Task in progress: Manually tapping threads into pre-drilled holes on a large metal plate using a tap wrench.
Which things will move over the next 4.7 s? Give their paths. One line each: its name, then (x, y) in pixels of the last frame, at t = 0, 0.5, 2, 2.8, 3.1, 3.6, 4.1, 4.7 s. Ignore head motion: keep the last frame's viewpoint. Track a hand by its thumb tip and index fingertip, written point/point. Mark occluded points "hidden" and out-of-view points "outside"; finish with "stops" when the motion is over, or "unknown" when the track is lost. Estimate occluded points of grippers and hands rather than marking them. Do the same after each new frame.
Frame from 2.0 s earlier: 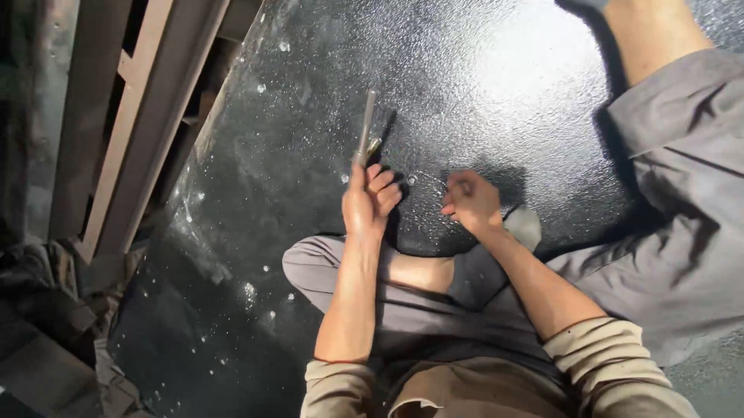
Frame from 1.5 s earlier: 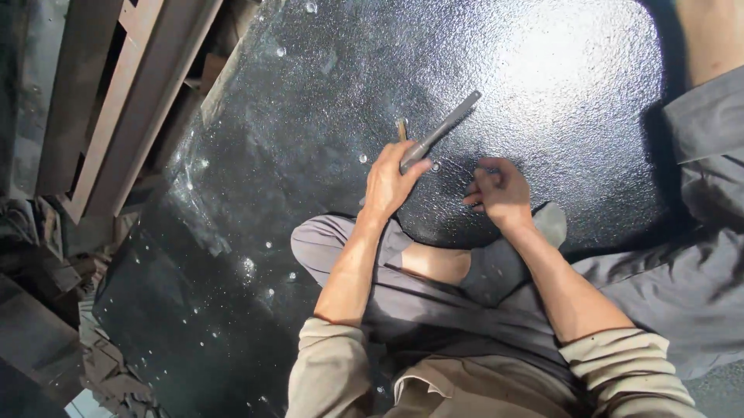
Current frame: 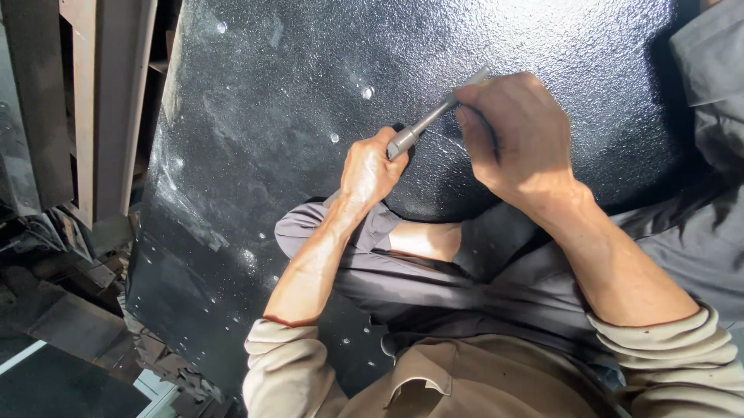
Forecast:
steel tap wrench with tap: (385, 154) (395, 158) (393, 150) (400, 140) (393, 149) (390, 150) (394, 145) (388, 135)
left hand: (402, 148)/(396, 146) (401, 159)/(402, 144) (402, 132)/(398, 133) (410, 140)/(406, 132) (402, 144)/(413, 128) (378, 163)/(345, 136) (396, 122)/(376, 119) (401, 127)/(401, 120)
right hand: (461, 112)/(462, 99) (438, 172)/(452, 163) (444, 168)/(445, 145) (433, 127)/(437, 114) (426, 147)/(448, 138) (426, 169)/(444, 168) (432, 180)/(444, 181) (455, 121)/(456, 92)

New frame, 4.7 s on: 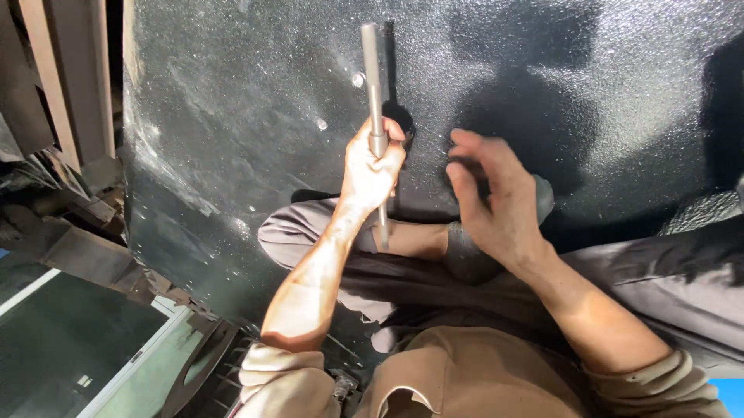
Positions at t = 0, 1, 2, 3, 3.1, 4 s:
steel tap wrench with tap: (379, 153) (400, 157) (411, 160) (410, 170) (410, 173) (360, 179)
left hand: (394, 144)/(395, 136) (247, 153)/(242, 140) (245, 119)/(258, 109) (262, 119)/(269, 110) (279, 121)/(287, 114) (270, 138)/(281, 126)
right hand: (452, 171)/(456, 137) (380, 169)/(371, 156) (387, 142)/(409, 148) (400, 165)/(403, 138) (399, 163)/(405, 139) (377, 219)/(336, 179)

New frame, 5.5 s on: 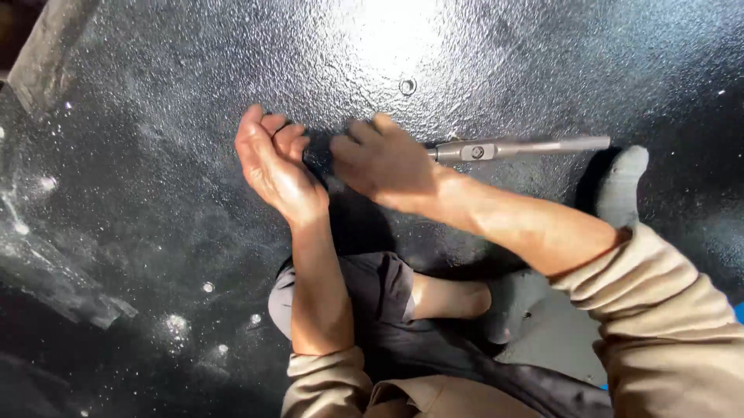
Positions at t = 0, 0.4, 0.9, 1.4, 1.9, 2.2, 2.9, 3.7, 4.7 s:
left hand: (248, 129)/(252, 109) (230, 132)/(235, 111) (235, 135)/(243, 113) (241, 132)/(248, 109) (234, 136)/(240, 118) (246, 129)/(255, 110) (255, 126)/(259, 110) (264, 131)/(266, 116) (259, 124)/(263, 108)
right hand: (353, 184)/(346, 169) (585, 119)/(585, 138) (356, 195)/(360, 176) (492, 252)/(506, 216) (546, 50)/(569, 39) (475, 257)/(487, 235) (548, 50)/(538, 38) (358, 90)/(358, 86) (417, 249)/(414, 266)

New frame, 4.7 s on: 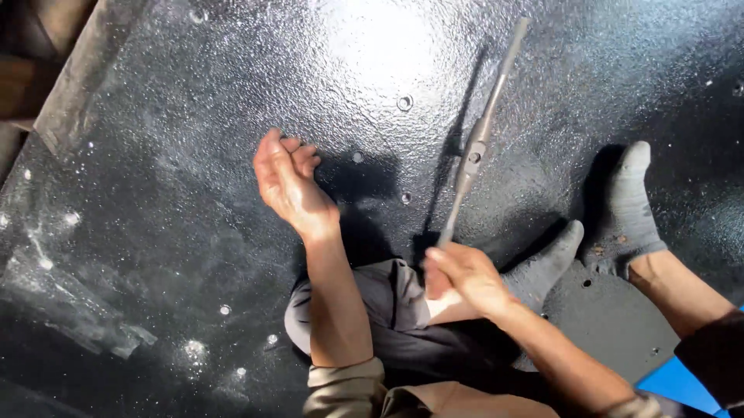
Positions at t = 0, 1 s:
right hand: (432, 253)/(431, 271) (538, 171)/(563, 143)

